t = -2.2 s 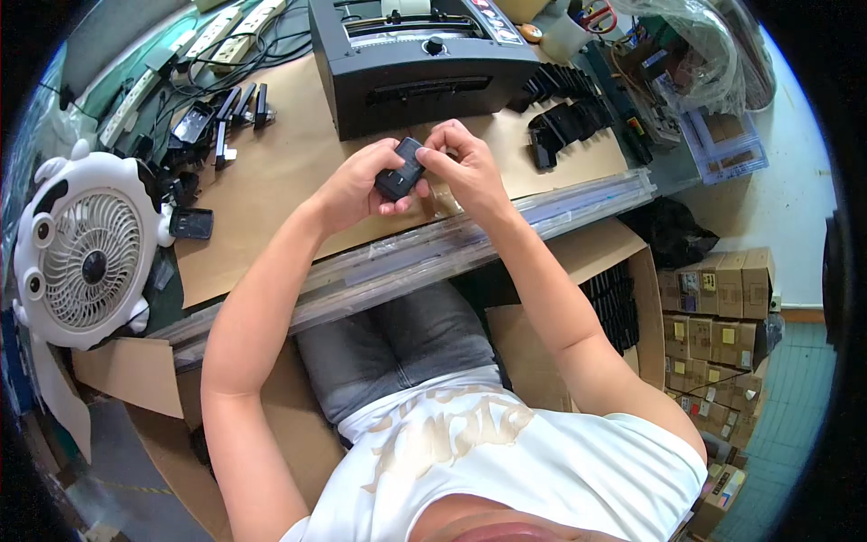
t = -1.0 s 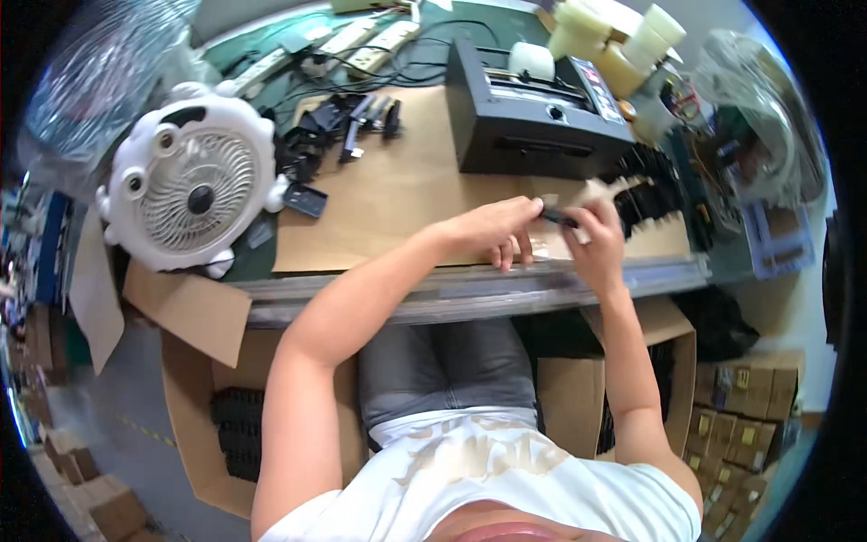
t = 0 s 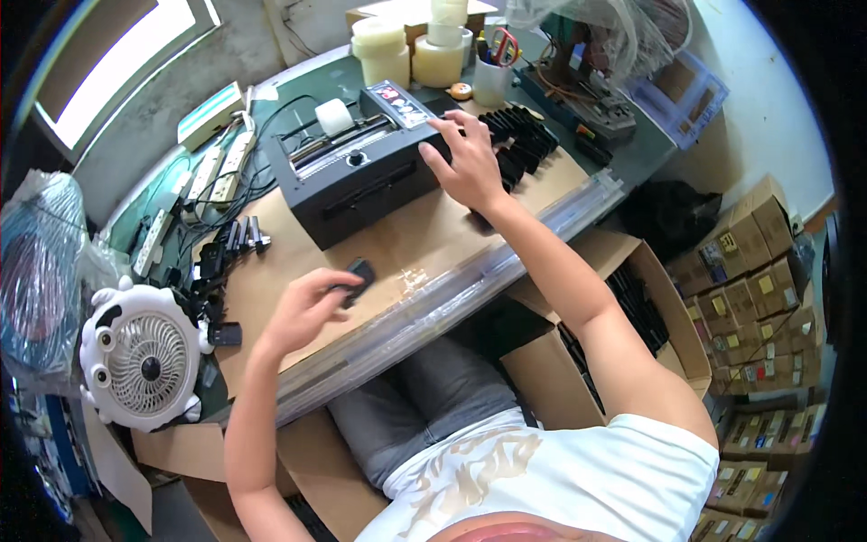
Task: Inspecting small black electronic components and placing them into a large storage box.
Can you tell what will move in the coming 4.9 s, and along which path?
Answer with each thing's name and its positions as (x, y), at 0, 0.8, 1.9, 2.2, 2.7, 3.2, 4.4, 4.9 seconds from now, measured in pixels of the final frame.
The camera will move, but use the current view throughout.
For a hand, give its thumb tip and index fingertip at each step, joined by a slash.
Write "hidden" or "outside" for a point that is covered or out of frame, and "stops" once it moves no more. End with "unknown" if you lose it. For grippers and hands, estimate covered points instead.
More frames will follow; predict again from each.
small black battery charger: (355, 282) (384, 254) (381, 262) (383, 262) (382, 261) (384, 273) (473, 208) (454, 205)
left hand: (342, 294)/(358, 282) (385, 253)/(392, 248) (371, 244)/(394, 255) (378, 255)/(392, 256) (380, 257)/(391, 256) (376, 253)/(396, 250) (386, 260)/(393, 265) (387, 263)/(393, 267)
right hand: (436, 148)/(437, 133) (412, 165)/(404, 180) (395, 244)/(398, 248) (391, 247)/(396, 249) (387, 256)/(395, 249) (417, 264)/(397, 245) (477, 213)/(491, 214) (452, 217)/(468, 214)

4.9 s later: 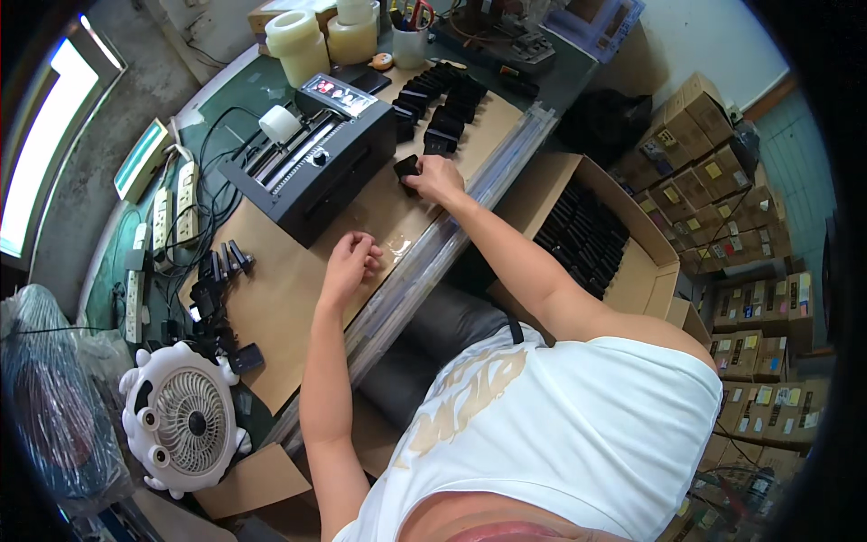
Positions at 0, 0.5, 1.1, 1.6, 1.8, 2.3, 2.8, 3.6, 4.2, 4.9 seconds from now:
small black battery charger: (408, 169) (428, 146) (425, 154) hidden hidden hidden hidden hidden hidden hidden
bunch of black battery chargers: (443, 133) (443, 133) (438, 132) (429, 133) (431, 135) (431, 143) (431, 153) (430, 162) (421, 149) (640, 263)
right hand: (410, 181)/(422, 174) (423, 148)/(440, 145) (427, 158)/(438, 134) (423, 157)/(424, 119) (425, 159)/(424, 118) (428, 170)/(424, 127) (432, 176)/(431, 131) (431, 176)/(421, 142) (421, 168)/(422, 144) (634, 264)/(640, 256)

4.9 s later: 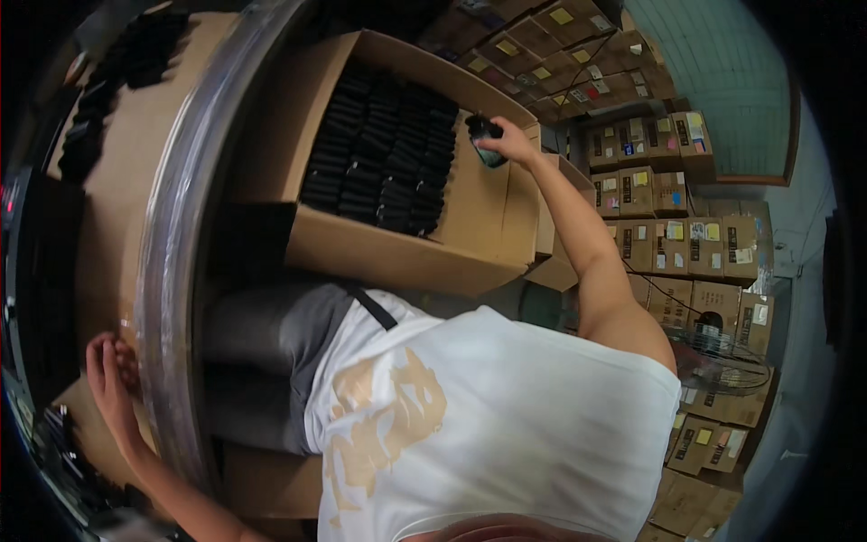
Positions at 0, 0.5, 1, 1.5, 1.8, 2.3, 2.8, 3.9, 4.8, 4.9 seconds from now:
bunch of black battery chargers: (486, 140) (471, 132) (472, 132) (472, 135) (472, 134) (472, 133) (469, 134) (464, 125) hidden hidden
right hand: (477, 144)/(483, 130) (464, 143)/(467, 119) (466, 148)/(477, 116) (478, 133)/(479, 112) (482, 126)/(478, 109) (474, 114)/(472, 109) (478, 155)/(480, 137) (464, 144)/(469, 114) (146, 74)/(156, 28) (145, 77)/(152, 31)

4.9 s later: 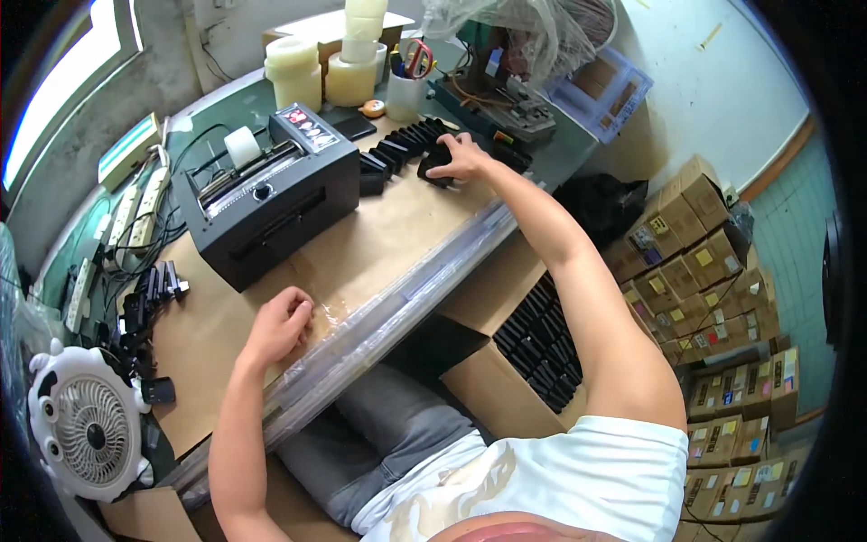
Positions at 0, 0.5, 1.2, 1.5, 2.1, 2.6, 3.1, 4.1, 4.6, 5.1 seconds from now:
bunch of black battery chargers: (438, 164) (429, 168) (598, 383) (589, 382) (589, 383) (585, 387) (587, 385) (589, 380) (587, 376) hidden
left hand: (305, 305)/(309, 310) (308, 308)/(311, 313) (293, 301)/(298, 303) (282, 297)/(287, 299) stops
right hand: (426, 172)/(440, 140) (424, 177)/(436, 150) (591, 390)/(602, 364) (585, 395)/(593, 367) (583, 385)/(601, 366) (594, 374)/(604, 370) (582, 401)/(589, 397) (581, 396)/(588, 382) (583, 384)/(595, 369) (376, 180)/(381, 145)

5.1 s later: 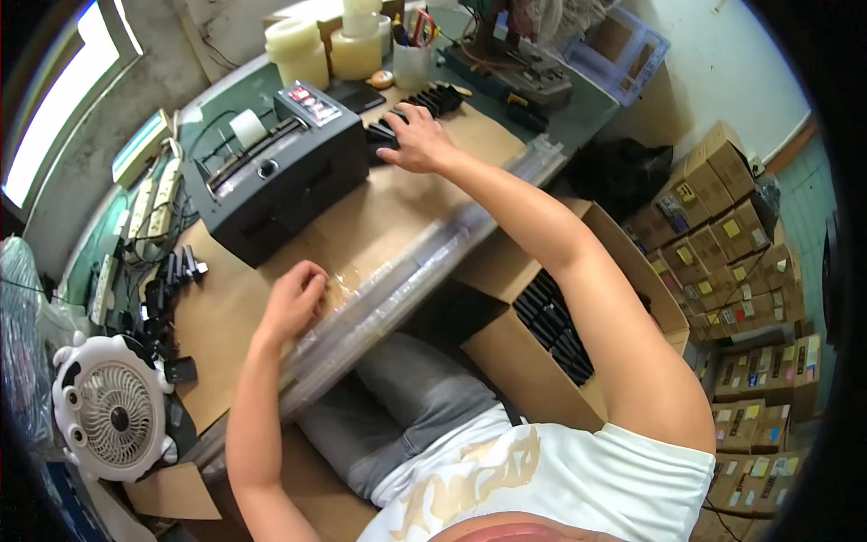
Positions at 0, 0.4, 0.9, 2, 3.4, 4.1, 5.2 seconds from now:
bunch of black battery chargers: (383, 138) (406, 135) (410, 158) hidden (589, 389) (591, 391) (586, 396)
left hand: (320, 280)/(324, 284) (330, 278)/(333, 281) (329, 284)/(332, 285) (312, 279)/(318, 281) (283, 275)/(286, 272) (292, 276)/(296, 277) (280, 276)/(285, 279)
right hand: (386, 150)/(389, 115) (393, 141)/(402, 129) (393, 164)/(398, 132) (456, 143)/(443, 135) (582, 403)/(584, 381) (608, 378)/(605, 386) (588, 414)/(590, 421)

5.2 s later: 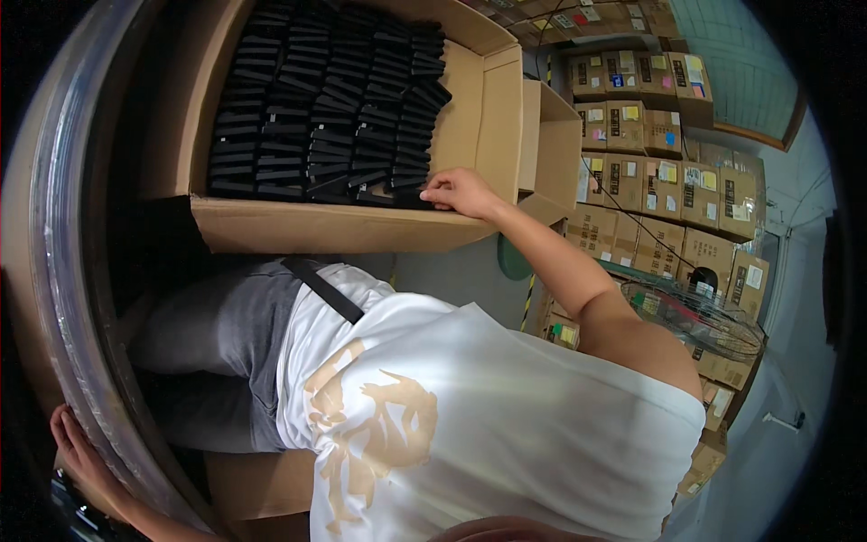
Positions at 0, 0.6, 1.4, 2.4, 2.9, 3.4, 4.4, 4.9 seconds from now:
left hand: (65, 419)/(68, 405) (65, 417)/(69, 403) (67, 414)/(72, 401) (67, 412)/(72, 400) (75, 409)/(69, 400) (66, 411)/(70, 400) (70, 400)/(75, 394) (74, 403)/(80, 397)
right hand: (425, 201)/(434, 204) (423, 187)/(438, 184) (441, 99)/(447, 99) (437, 88)/(432, 85) (436, 82)/(432, 81) (436, 101)/(429, 125) unknown

